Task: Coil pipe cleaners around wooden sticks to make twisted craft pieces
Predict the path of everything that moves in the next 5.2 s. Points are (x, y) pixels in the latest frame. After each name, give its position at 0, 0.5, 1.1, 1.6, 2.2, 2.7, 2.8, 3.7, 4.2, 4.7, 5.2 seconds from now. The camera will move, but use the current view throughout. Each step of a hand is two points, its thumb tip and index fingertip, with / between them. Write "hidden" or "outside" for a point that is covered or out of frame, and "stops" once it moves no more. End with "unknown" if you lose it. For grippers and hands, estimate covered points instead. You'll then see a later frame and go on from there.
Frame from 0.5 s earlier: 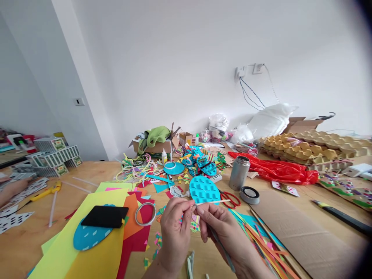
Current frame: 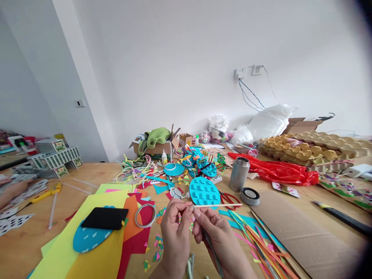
gray pipe cleaner: (210, 245) (193, 208) (218, 236) (199, 209) (199, 212) (197, 211) (198, 210) (199, 218) (199, 213) (200, 215) (202, 222)
thin wooden stick: (212, 205) (225, 206) (227, 200) (225, 199) (233, 200) (226, 196) (227, 196) (225, 197) (236, 202) (223, 193) (220, 195)
left hand: (190, 207)/(192, 209) (192, 203)/(193, 215) (198, 210)/(199, 201) (195, 212)/(199, 213) (197, 210)/(198, 223) (198, 212)/(202, 207) (197, 212)/(202, 208) (197, 214)/(201, 228) (201, 213)/(206, 216) (201, 215)/(206, 227) (202, 219)/(209, 234)
right hand: (195, 208)/(192, 215) (195, 208)/(193, 212) (202, 203)/(200, 211) (202, 209)/(196, 206) (202, 211)/(198, 219) (201, 208)/(201, 217) (201, 209)/(200, 219) (200, 216)/(200, 224) (202, 212)/(200, 221) (202, 211)/(201, 221) (204, 217)/(205, 227)

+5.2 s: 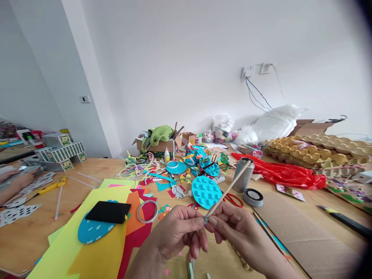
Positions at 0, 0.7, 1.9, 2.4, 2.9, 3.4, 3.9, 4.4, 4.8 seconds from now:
gray pipe cleaner: (205, 221) (205, 216) (205, 214) (207, 216) (204, 215) (207, 216) (205, 217) (207, 212) (209, 217)
left hand: (205, 218)/(211, 232) (206, 216)/(211, 230) (206, 215)/(209, 218) (209, 213)/(210, 224) (213, 219)/(208, 214) (211, 215)/(213, 224) (216, 222)/(211, 213) (205, 213)/(210, 218) (209, 215)/(216, 224)
right hand: (208, 215)/(208, 226) (209, 214)/(204, 219) (209, 213)/(208, 223) (210, 211)/(210, 223) (210, 210)/(208, 222) (211, 210)/(210, 221) (211, 211)/(211, 223) (211, 210)/(210, 221) (212, 213)/(214, 222)

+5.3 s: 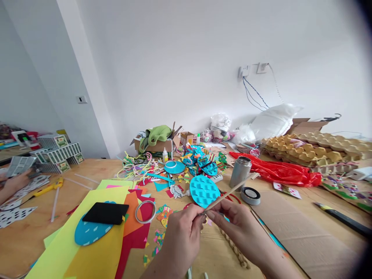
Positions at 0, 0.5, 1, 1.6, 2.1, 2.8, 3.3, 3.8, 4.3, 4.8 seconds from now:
thin wooden stick: (223, 197) (221, 195) (217, 198) (215, 195) (217, 199) (211, 197) (212, 200) (210, 198) (208, 197) (205, 196)
left hand: (202, 216)/(207, 218) (205, 214)/(209, 220) (204, 215)/(210, 226) (199, 212)/(205, 215) (203, 211)/(209, 225) (208, 211)/(209, 216) (206, 213)/(208, 221) (202, 207)/(200, 215) (203, 206)/(197, 215) (200, 204)/(196, 213)

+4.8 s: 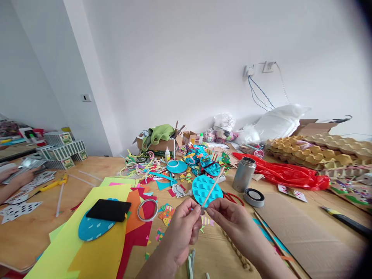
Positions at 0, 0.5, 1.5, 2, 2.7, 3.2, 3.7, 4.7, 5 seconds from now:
gray pipe cleaner: (203, 211) (206, 211) (206, 209) (207, 208) (205, 213) (207, 214) (206, 234) (210, 243) (199, 228)
thin wooden stick: (209, 196) (213, 197) (210, 196) (213, 195) (214, 198) (215, 198) (220, 202) (229, 202) (236, 231)
left hand: (203, 204)/(199, 213) (207, 209)/(206, 218) (207, 207)/(204, 219) (209, 208)/(205, 222) (205, 211)/(205, 223) (208, 209)/(210, 221) (211, 214)/(220, 223) (220, 225)/(225, 237) (206, 208)/(210, 217)
right hand: (207, 207)/(208, 217) (211, 208)/(213, 218) (208, 202)/(208, 214) (208, 203)/(210, 217) (207, 202)/(209, 218) (207, 200)/(210, 217) (208, 203)/(211, 217) (219, 194)/(220, 208) (221, 211)/(234, 224)

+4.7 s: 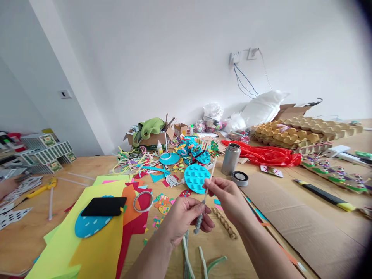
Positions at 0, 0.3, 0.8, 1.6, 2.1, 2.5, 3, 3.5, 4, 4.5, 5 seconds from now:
gray pipe cleaner: (199, 221) (190, 210) (181, 198) (182, 195) (182, 192) (181, 193) (179, 194) (178, 196) (178, 195) (178, 194) (184, 202)
thin wooden stick: (209, 182) (219, 206) (200, 238) stops
left hand: (207, 204)/(212, 214) (194, 192)/(199, 199) (179, 180)/(181, 183) (180, 180)/(182, 185) (184, 184)/(186, 185) (183, 182)/(185, 184) (180, 181)/(182, 182) (178, 180)/(179, 182) (177, 179)/(180, 182) (175, 179)/(179, 182) (184, 183)/(185, 187)
right hand: (206, 178)/(207, 190) (210, 193)/(220, 203) (190, 206)/(195, 218) (185, 202)/(187, 209) (183, 199)/(188, 209) (181, 202)/(188, 212) (181, 206)/(188, 214) (179, 210)/(190, 218) (180, 208)/(189, 217) (180, 207)/(189, 216) (184, 203)/(190, 215)

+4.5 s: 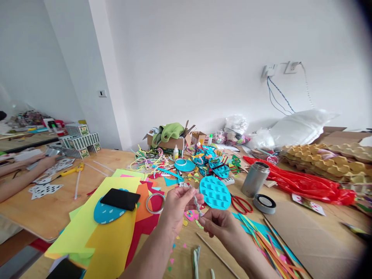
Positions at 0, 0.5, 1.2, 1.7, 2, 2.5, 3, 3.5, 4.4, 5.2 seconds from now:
gray pipe cleaner: (196, 204) (202, 214) (217, 202) (219, 202) (220, 202) (224, 208) (224, 215) (222, 218) (227, 205) (219, 206)
left hand: (197, 188)/(199, 191) (204, 193)/(203, 198) (215, 211)/(218, 212) (211, 205)/(213, 209) (211, 203)/(213, 209) (211, 202)/(211, 209) (209, 203)/(209, 210) (208, 204)/(207, 213) (209, 199)/(210, 206) (213, 206)/(210, 208)
right hand: (197, 218)/(205, 230) (203, 215)/(207, 230) (218, 199)/(221, 210) (217, 204)/(218, 212) (216, 203)/(217, 209) (213, 207)/(213, 211) (211, 209)/(212, 212) (213, 211)/(211, 214) (213, 205)/(213, 212) (215, 208)/(214, 216)

